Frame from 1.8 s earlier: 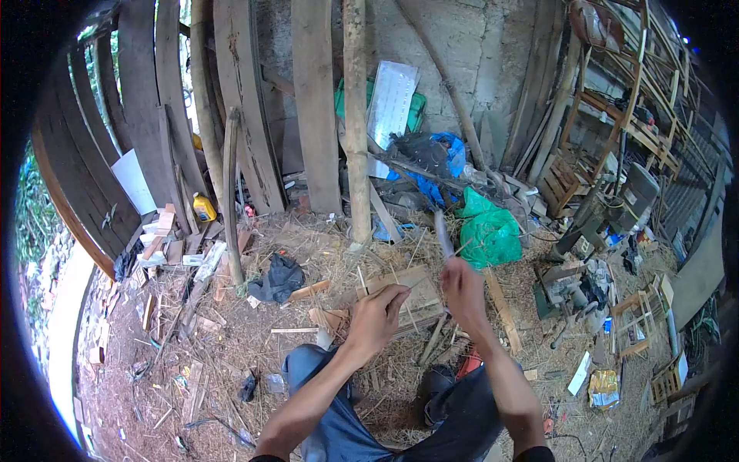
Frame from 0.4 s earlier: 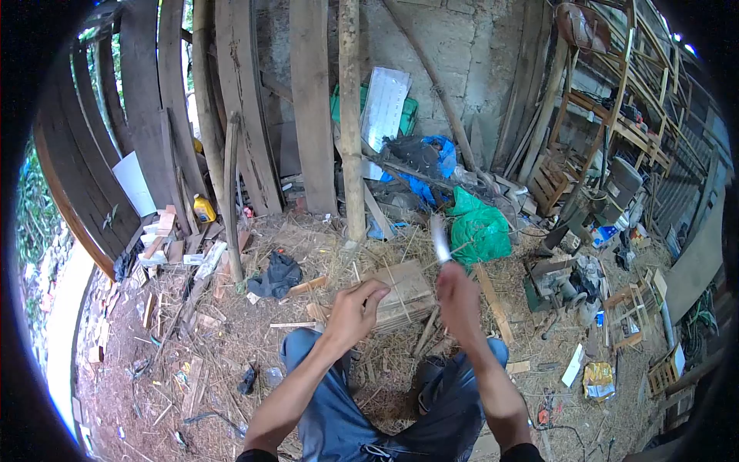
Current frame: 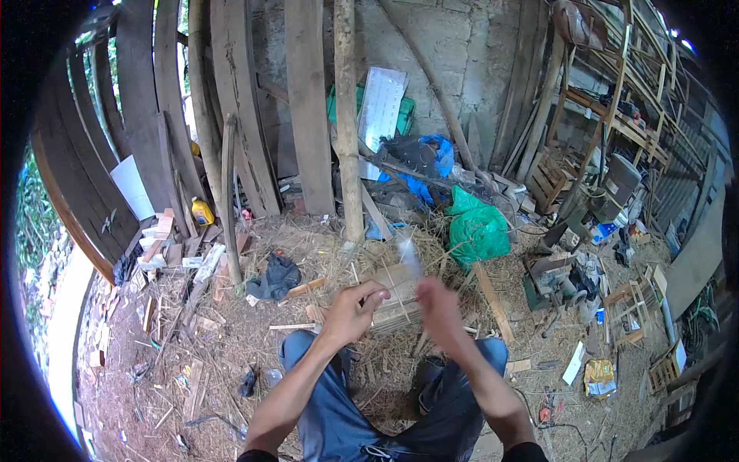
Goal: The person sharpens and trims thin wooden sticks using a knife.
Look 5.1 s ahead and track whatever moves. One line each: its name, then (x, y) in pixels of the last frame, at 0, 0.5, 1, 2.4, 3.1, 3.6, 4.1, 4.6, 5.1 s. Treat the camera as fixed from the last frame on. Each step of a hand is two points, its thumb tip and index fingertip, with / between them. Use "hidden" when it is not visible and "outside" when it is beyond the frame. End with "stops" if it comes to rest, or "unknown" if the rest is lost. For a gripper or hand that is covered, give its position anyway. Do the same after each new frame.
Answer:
knife with dark handle: (412, 262) (446, 246) (413, 272) (410, 270) (405, 273) (406, 270) (404, 272) (411, 273) (403, 276)
right hand: (423, 295)/(422, 290) (448, 271)/(446, 279) (425, 289)/(425, 299) (416, 299)/(417, 299) (410, 296)/(410, 302) (413, 294)/(415, 300) (414, 297)/(416, 298) (416, 295)/(418, 303) (414, 300)/(414, 308)

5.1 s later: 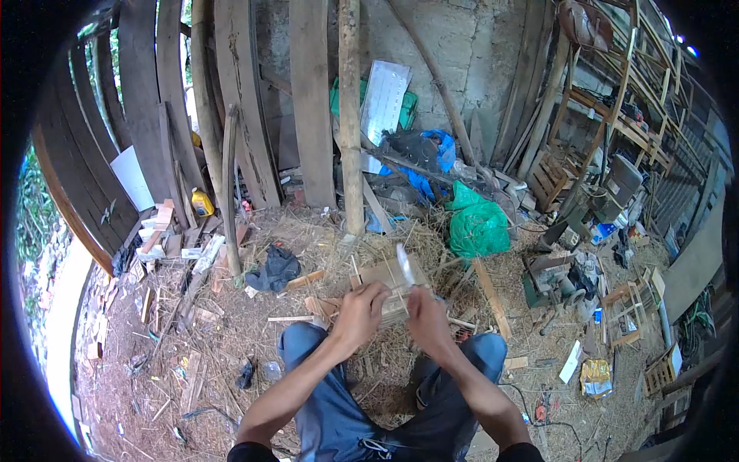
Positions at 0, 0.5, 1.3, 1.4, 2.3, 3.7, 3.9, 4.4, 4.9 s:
knife with dark handle: (405, 269) (413, 266) (428, 256) (396, 274) (423, 266) (416, 250) (453, 241) (406, 264) (445, 236)
thin wooden stick: (390, 290) (394, 287) (399, 291) (394, 293) (383, 229) (421, 262) (416, 274) (416, 259) (420, 276)
left hand: (386, 295)/(388, 292) (388, 294)/(390, 289) (385, 297)/(391, 291) (385, 298)/(391, 293) (382, 265)/(382, 250) (419, 276)/(422, 263) (412, 291)/(416, 278) (412, 276)/(416, 266) (412, 290)/(418, 281)
right hand: (415, 293)/(415, 301) (422, 287)/(422, 293) (416, 292)/(415, 294) (409, 299)/(408, 300) (410, 288)/(408, 289) (437, 244)/(438, 248) (458, 243)/(460, 249) (425, 261)/(426, 261) (460, 245)/(466, 250)

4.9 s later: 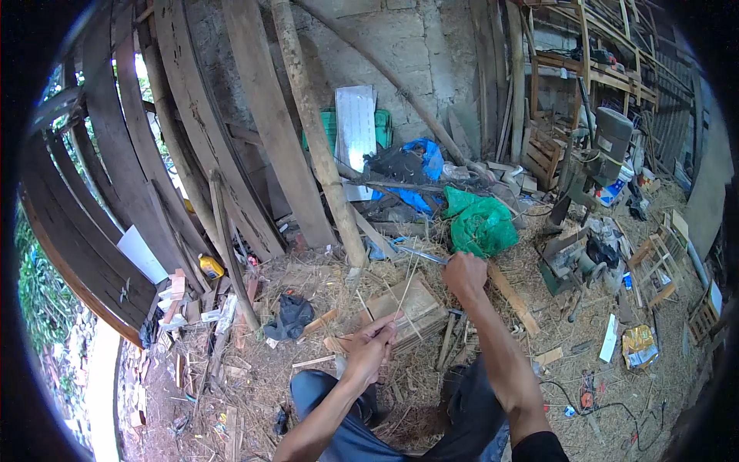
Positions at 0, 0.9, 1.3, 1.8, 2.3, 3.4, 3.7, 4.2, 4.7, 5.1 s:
knife with dark handle: (428, 256) (447, 241) (440, 245) (435, 254) (392, 295) (418, 274) (428, 267) (386, 309) (399, 301) (405, 286)
thin wooden stick: (400, 310) (405, 322) (374, 318) (396, 303) (395, 300) (392, 305) (386, 309) (385, 325) (372, 333) (368, 351)
left hand: (393, 326)/(400, 314) (407, 304)/(415, 306) (372, 289)/(377, 289) (395, 312)/(400, 302) (393, 305)/(395, 286) (390, 321)/(394, 297) (380, 327)/(386, 304) (382, 326)/(388, 307) (375, 344)/(382, 319) (374, 357)/(383, 331)
right hand: (446, 262)/(455, 264) (422, 267)/(419, 271) (414, 277)/(416, 281) (417, 267)/(418, 272) (413, 283)/(415, 285) (432, 270)/(437, 268) (445, 267)/(451, 270) (408, 298)/(409, 298) (420, 296)/(419, 294) (420, 293)/(420, 294)

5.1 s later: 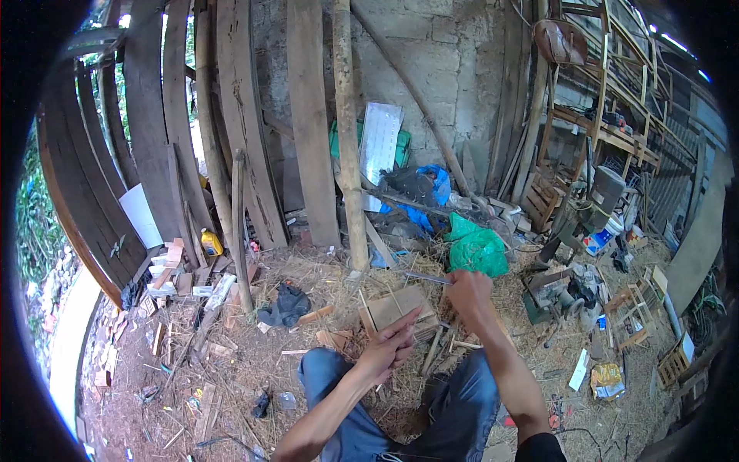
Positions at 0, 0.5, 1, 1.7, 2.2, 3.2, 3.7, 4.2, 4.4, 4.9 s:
knife with dark handle: (432, 278) (410, 308) (449, 267) (467, 254) (423, 308) (410, 321) (442, 288) (448, 279) (413, 321) (409, 323)
thin wooden stick: (402, 323) (400, 318) (404, 329) (406, 336) (412, 340) (406, 337) (400, 335) (405, 339) stops
right hand: (444, 285)/(443, 286) (435, 296)/(436, 299) (464, 277)/(468, 280) (437, 279)/(435, 284) (438, 303)/(439, 305) (431, 315)/(432, 313) (452, 293)/(455, 293) (459, 284)/(460, 288) (432, 310)/(432, 309) (432, 311)/(434, 313)

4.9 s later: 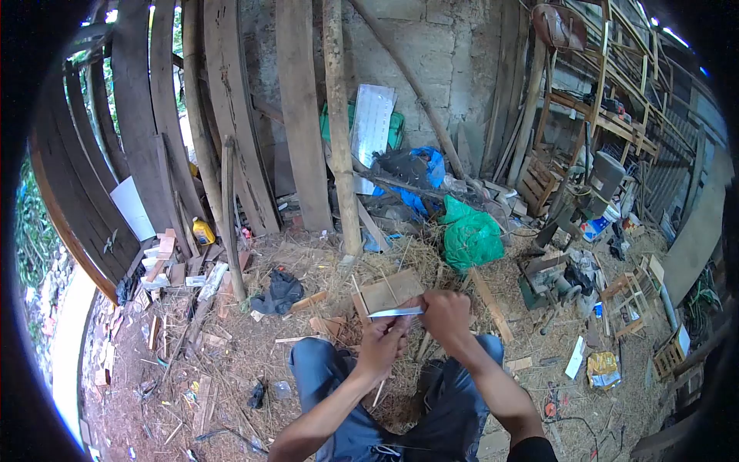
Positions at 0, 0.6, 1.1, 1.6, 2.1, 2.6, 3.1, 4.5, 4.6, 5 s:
knife with dark handle: (402, 312) (408, 296) (424, 294) (419, 288) (408, 311) (420, 310) (484, 257) (444, 240) (439, 243) (402, 273)
thin wooden stick: (401, 328) (396, 326) (400, 330) (400, 329) (396, 330) (401, 334) (408, 317) (403, 247) (408, 230) (418, 232)
left hand: (405, 317)/(411, 307) (403, 315)/(404, 302) (406, 321)/(414, 311) (402, 321)/(410, 312) (399, 320)/(408, 314) (405, 326)/(416, 322) (406, 317)/(413, 307) (410, 282)/(411, 280) (404, 274)/(406, 272) (407, 275)/(409, 274)
right hand: (425, 299)/(428, 301) (433, 289)/(434, 295) (439, 289)/(442, 291) (441, 290)/(439, 290) (429, 304)/(430, 304) (438, 296)/(437, 298) (444, 279)/(433, 268) (440, 244)/(441, 234) (435, 254)/(434, 246) (416, 272)/(417, 273)

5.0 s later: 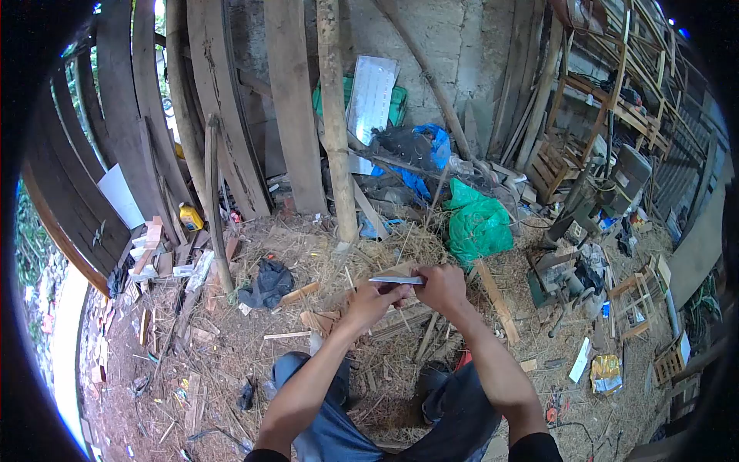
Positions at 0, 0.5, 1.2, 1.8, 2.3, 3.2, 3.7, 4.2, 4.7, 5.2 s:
knife with dark handle: (402, 280) (411, 283) (428, 280) (435, 299) (460, 279) (407, 281) (441, 233) (427, 264) (433, 264) (460, 241)
thin wooden stick: (424, 232) (435, 235) (419, 300) (439, 312) (462, 296) (423, 254) (405, 252) (436, 235) (422, 240) (424, 236)
left hand: (408, 287)/(410, 285) (423, 301)/(424, 300) (401, 363)/(406, 363) (415, 372)/(422, 366) (429, 368)/(433, 366) (406, 317)/(408, 313) (380, 313)/(382, 310) (406, 304)/(412, 303) (406, 300)/(411, 299) (394, 304)/(402, 305)
right hand: (419, 280)/(420, 281) (435, 277)/(433, 276) (452, 288)/(454, 288) (459, 305)/(455, 300) (478, 286)/(478, 284) (432, 274)/(437, 278) (461, 250)/(468, 255) (450, 268)/(453, 272) (449, 277)/(456, 279) (462, 264)/(444, 271)

